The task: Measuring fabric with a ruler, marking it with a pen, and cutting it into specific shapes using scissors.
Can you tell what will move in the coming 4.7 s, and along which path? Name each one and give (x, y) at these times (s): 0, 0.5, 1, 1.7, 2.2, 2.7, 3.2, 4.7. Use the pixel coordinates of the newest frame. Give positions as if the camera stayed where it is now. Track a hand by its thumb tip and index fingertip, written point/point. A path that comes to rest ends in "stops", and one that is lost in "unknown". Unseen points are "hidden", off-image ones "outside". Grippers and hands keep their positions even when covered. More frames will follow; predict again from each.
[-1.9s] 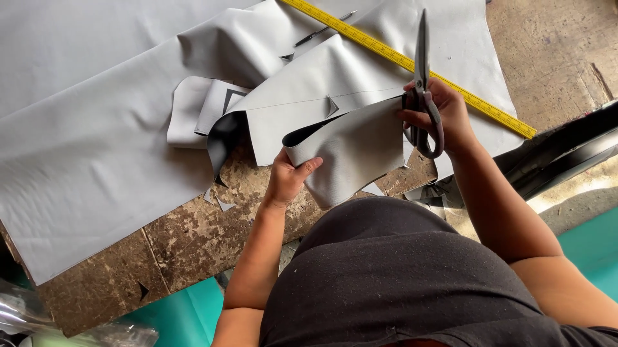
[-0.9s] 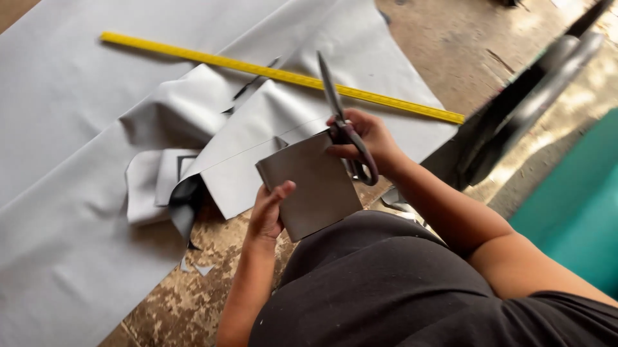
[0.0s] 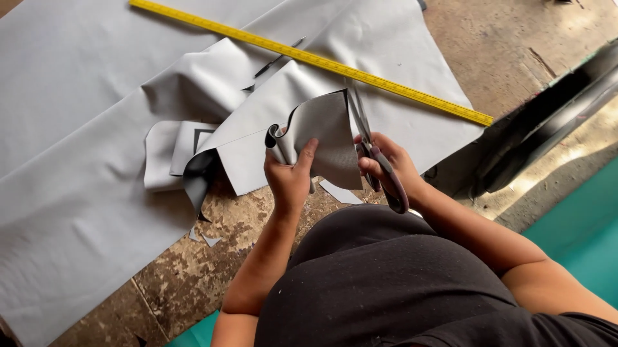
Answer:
large scissors with dark handles: (371, 149) (368, 157) (371, 163) (401, 180) (403, 207) (391, 205) (389, 169) (386, 163)
folded light grey fabric strip: (321, 135) (322, 139) (318, 145) (337, 158) (327, 176) (333, 196) (315, 175) (139, 111)
left hand: (317, 142)/(290, 132) (315, 140)/(290, 129) (311, 143)/(290, 124) (335, 152)/(332, 117) (331, 169)/(339, 134) (338, 186)/(337, 152) (305, 161)/(290, 135) (362, 144)/(364, 143)
right hand: (357, 158)/(356, 141) (356, 165)/(353, 153) (358, 175)/(359, 162) (377, 193)/(389, 173) (377, 223)/(396, 207) (365, 224)/(389, 193) (370, 183)/(378, 164) (375, 156)/(378, 174)

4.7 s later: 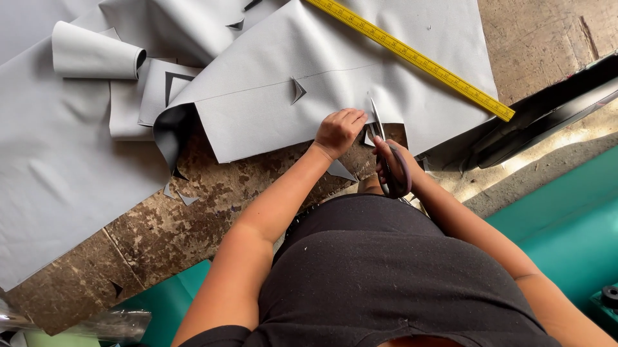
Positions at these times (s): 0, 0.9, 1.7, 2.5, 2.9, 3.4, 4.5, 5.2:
large scissors with dark handles: (384, 147) (381, 109) (403, 70) (383, 84) (365, 98) (343, 110) (279, 126) (367, 112)
folded light grey fabric strip: (280, 118) (280, 118) (287, 124) (300, 134) (305, 139) (308, 148) (315, 168) (269, 172)
large light grey fabric sheet: (222, 43) (222, 43) (222, 43) (251, 82) (249, 89) (241, 95) stops
left hand: (362, 119)/(365, 118) (365, 121)/(365, 122) (371, 106)/(367, 91) (388, 119)/(390, 100) (400, 121)/(401, 102) (406, 132)/(410, 112) (389, 155)/(399, 135) (239, 193)/(236, 185)
right hand: (375, 137)/(374, 155) (367, 93)/(373, 118) (396, 86)/(400, 84) (380, 102)/(379, 93) (358, 119)/(357, 103) (337, 131)/(342, 116) (275, 141)/(288, 133) (357, 112)/(359, 115)

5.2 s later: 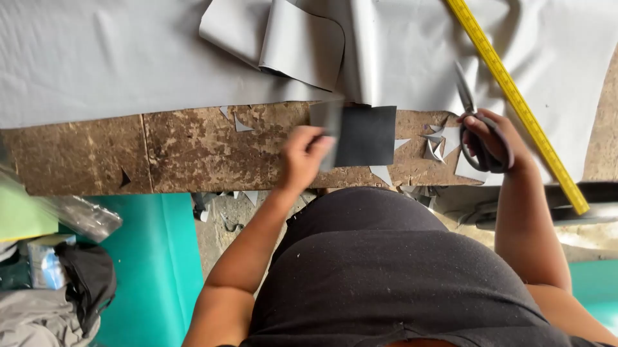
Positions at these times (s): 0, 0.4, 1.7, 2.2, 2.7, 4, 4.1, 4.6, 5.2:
large scissors with dark handles: (475, 123) (458, 159) (489, 140) (493, 146) (496, 151) (453, 178) (424, 180) (418, 179) (415, 185)
folded light grey fabric strip: (353, 135) (368, 140) (385, 135) (377, 154) (385, 166) (384, 152) (382, 142) (387, 147) (359, 152)
left hand: (323, 140)/(321, 131) (346, 136)/(321, 115) (337, 121)/(342, 107) (327, 113)/(333, 103) (338, 109)/(359, 115) (374, 124)/(369, 114) (371, 114)/(364, 104) (378, 118)/(374, 110) (372, 112)/(371, 110)
right hand: (467, 119)/(462, 123) (441, 157)/(445, 158) (438, 144)/(468, 124) (436, 146)/(473, 125) (436, 153)/(474, 132) (426, 177)/(438, 149) (404, 190)/(411, 158) (397, 194)/(400, 167) (382, 208)/(402, 163)

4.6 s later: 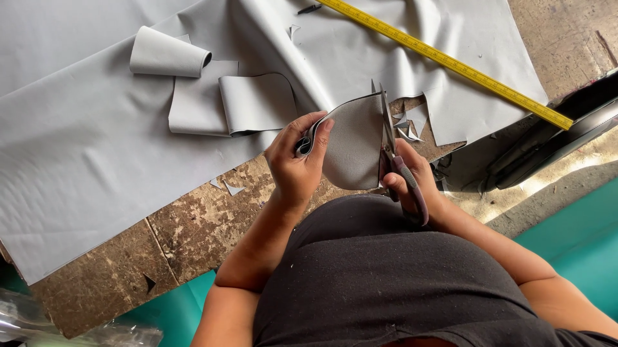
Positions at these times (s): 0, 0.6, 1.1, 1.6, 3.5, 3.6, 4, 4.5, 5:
large scissors with dark handles: (394, 157) (393, 162) (393, 151) (406, 107) (405, 100) (405, 100) hidden hidden hidden
folded light grey fabric strip: (350, 141) (326, 153) (321, 150) (359, 108) (354, 96) (355, 96) (358, 137) (340, 126) (360, 138)
left hand: (331, 122)/(324, 117) (320, 119)/(319, 117) (320, 114)/(320, 108) (347, 86)/(336, 84) (336, 97)/(323, 90) (336, 94)/(327, 89) (319, 117)/(323, 112) (307, 95)/(312, 98) (244, 107)/(211, 85)
right hand: (384, 178)/(379, 157) (378, 196)/(378, 152) (374, 179)/(379, 148) (418, 104)/(423, 89) unknown

